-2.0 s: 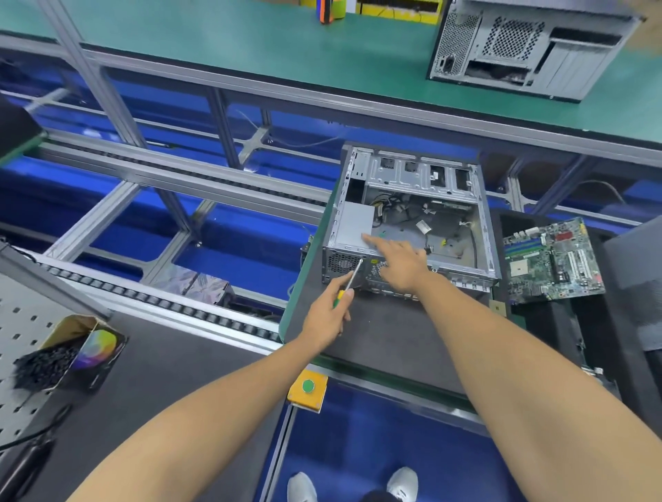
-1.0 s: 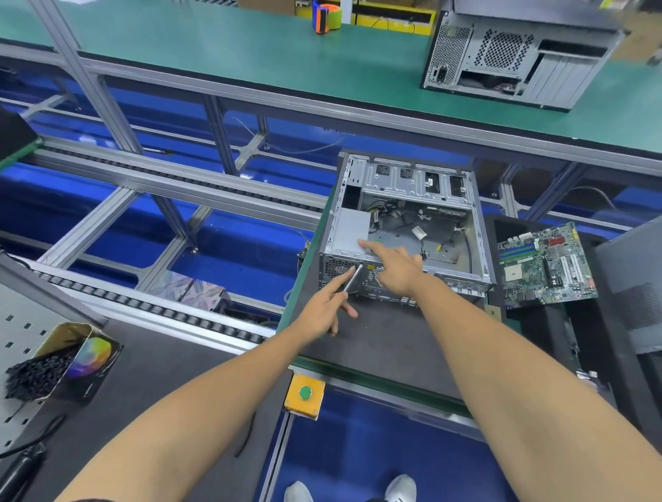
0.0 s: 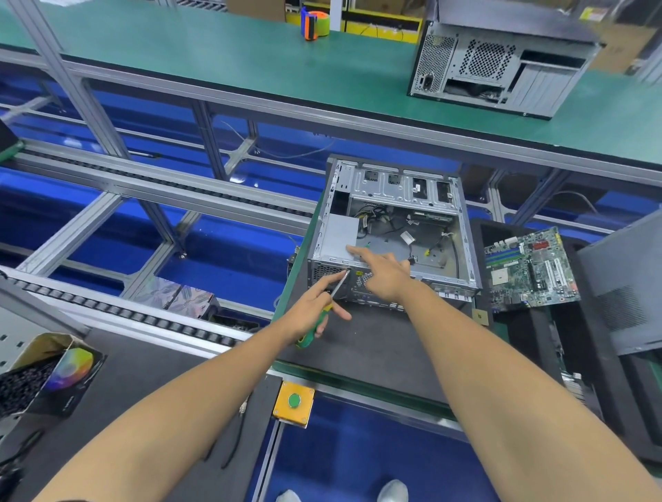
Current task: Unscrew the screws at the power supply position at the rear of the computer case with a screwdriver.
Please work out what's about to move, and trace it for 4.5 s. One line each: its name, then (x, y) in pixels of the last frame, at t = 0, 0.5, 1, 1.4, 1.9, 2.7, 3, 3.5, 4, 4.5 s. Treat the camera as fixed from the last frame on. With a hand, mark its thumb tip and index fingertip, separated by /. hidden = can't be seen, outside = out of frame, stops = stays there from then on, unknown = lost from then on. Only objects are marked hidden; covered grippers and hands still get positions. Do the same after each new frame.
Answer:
green and yellow screwdriver: (325, 311) (325, 314) (334, 315) (339, 317) (344, 318) (342, 321) stops
left hand: (327, 295)/(344, 273) (330, 297)/(344, 275) (337, 300)/(347, 280) (352, 295)/(340, 304) (349, 291)/(352, 303) (352, 306)/(351, 308) (357, 308)/(352, 304) (354, 302)/(350, 303) (349, 301)/(348, 305) (349, 300)/(348, 305)
right hand: (376, 283)/(347, 247) (375, 283)/(346, 247) (374, 283)/(346, 247) (365, 288)/(349, 249) (351, 323)/(334, 347) (343, 331)/(323, 341) (335, 328)/(327, 332) stops

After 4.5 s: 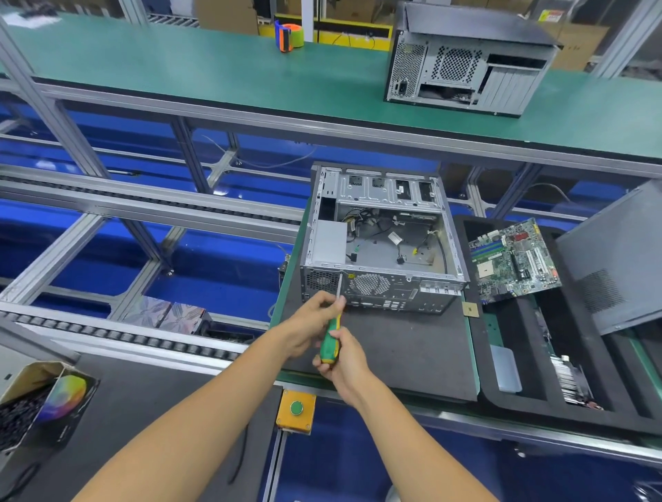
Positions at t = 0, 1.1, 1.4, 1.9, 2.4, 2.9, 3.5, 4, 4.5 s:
left hand: (344, 302)/(343, 308) (351, 305)/(347, 307) (342, 311)/(342, 302) (342, 275)/(345, 281) (344, 275)/(347, 281) (345, 276)/(347, 279) (348, 279)/(345, 283) (354, 284)/(344, 287) (342, 277)/(347, 282)
right hand: (329, 335)/(321, 337) (333, 331)/(323, 335) (344, 331)/(322, 336) (334, 333)/(332, 337) (338, 331)/(340, 332) (337, 326)/(340, 326) (337, 322)/(339, 325) (332, 326)/(324, 330) (338, 324)/(323, 329)

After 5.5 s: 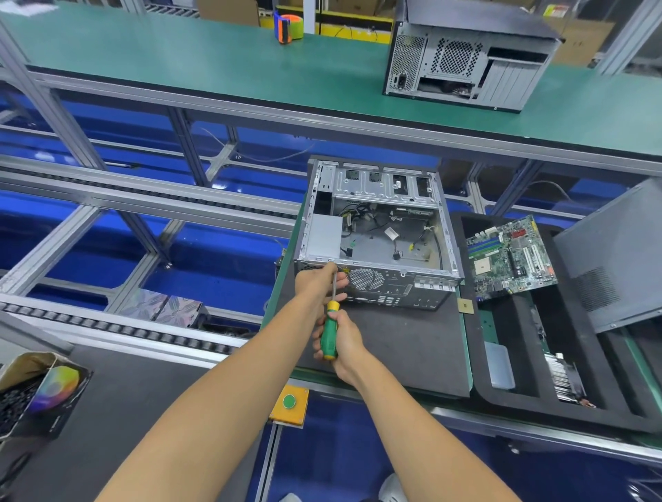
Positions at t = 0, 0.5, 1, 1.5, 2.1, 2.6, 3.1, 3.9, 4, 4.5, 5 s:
green and yellow screwdriver: (332, 316) (334, 318) (337, 319) (347, 327) (348, 325) (352, 326) (355, 327) (357, 327) (358, 327) (355, 335) (322, 327)
left hand: (337, 270)/(340, 274) (338, 268)/(343, 273) (338, 271)/(341, 275) (338, 268)/(339, 270) (341, 273)/(340, 278) (339, 273)/(336, 272) (336, 272)/(336, 272) (341, 274)/(340, 275) (339, 274)/(338, 274) (333, 327)/(334, 327) (319, 309)/(323, 323)
right hand: (329, 316)/(319, 326) (329, 321)/(321, 329) (333, 321)/(323, 332) (344, 318)/(329, 331) (346, 326)/(335, 335) (350, 329)/(343, 336) (349, 329)/(344, 339) (351, 330)/(348, 341) (351, 329)/(348, 340) (352, 339)/(346, 349) (319, 335)/(329, 330)

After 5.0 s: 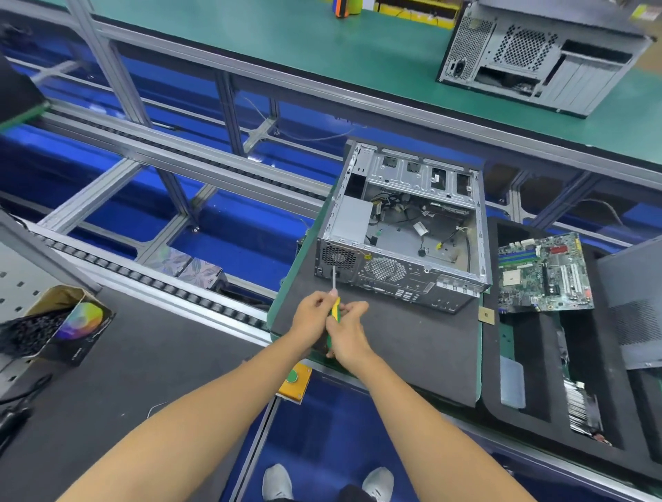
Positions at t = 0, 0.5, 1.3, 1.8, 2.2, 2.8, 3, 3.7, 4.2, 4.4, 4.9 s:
green and yellow screwdriver: (335, 309) (312, 277) (312, 276) (312, 275) (312, 283) (308, 281) (309, 280) (311, 282) (314, 279) (318, 291) (319, 292)
left hand: (335, 291)/(337, 306) (315, 269)/(320, 256) (318, 268)/(321, 246) (319, 267)/(322, 246) (318, 267)/(322, 247) (313, 264)/(321, 246) (315, 264)/(322, 246) (316, 265)/(322, 245) (320, 267)/(321, 246) (321, 267)/(324, 249) (333, 269)/(327, 250)
right hand: (331, 316)/(342, 314) (343, 248)/(327, 213) stops

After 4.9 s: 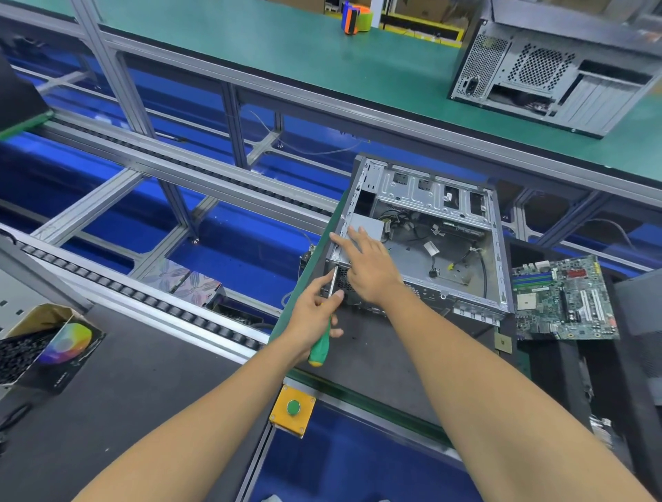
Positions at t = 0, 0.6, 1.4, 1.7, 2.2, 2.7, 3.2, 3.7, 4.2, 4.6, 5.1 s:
left hand: (342, 292)/(336, 272) (334, 287)/(340, 275) (333, 282)/(336, 284) (340, 286)/(330, 281) (345, 285)/(331, 285) (328, 280)/(338, 284) (332, 281)/(329, 274) (345, 281)/(333, 275) (333, 277)/(329, 270) (338, 283)/(327, 272) (340, 269)/(338, 274)
right hand: (356, 266)/(335, 230) (355, 266)/(335, 231) (312, 331)/(302, 339) (308, 326)/(302, 332) (308, 322)/(305, 322) (316, 317)/(296, 318) (316, 312)/(300, 314) (313, 313)/(307, 317) (324, 313)/(307, 313) (317, 311)/(306, 315) (318, 317)/(311, 322)

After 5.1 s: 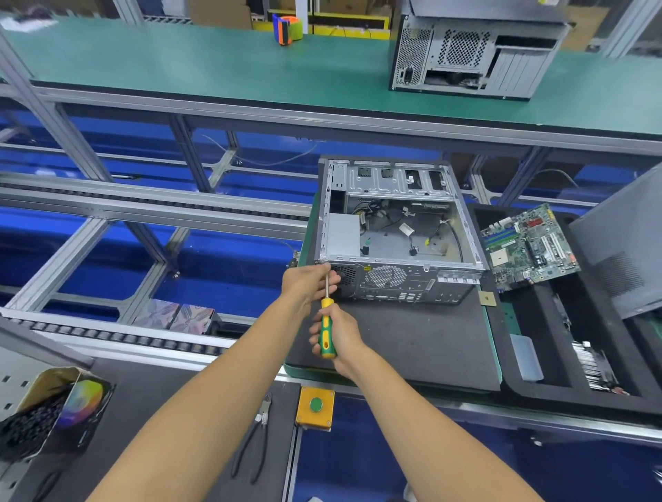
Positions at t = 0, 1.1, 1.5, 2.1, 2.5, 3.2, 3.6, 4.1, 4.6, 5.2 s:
green and yellow screwdriver: (327, 315) (337, 336) (350, 363) (346, 366) (328, 337) (324, 333) (322, 335) stops
small dark screw: hidden (335, 295) (353, 324) stops
left hand: (330, 267)/(329, 272) (334, 290)/(334, 292) (352, 320)/(350, 321) (349, 322)/(342, 320) (327, 305)/(321, 304) (324, 299)/(322, 298) (323, 301)/(321, 299) (322, 302)/(320, 299) (318, 300)/(320, 299) (327, 301)/(323, 305)
right hand: (320, 315)/(315, 321) (331, 337)/(325, 344) (343, 362)/(340, 370) (343, 363)/(336, 372) (328, 337)/(321, 347) (319, 337)/(318, 340) (319, 337)/(316, 341) (319, 337)/(315, 340) (319, 338)/(314, 342) (313, 335)/(309, 340)

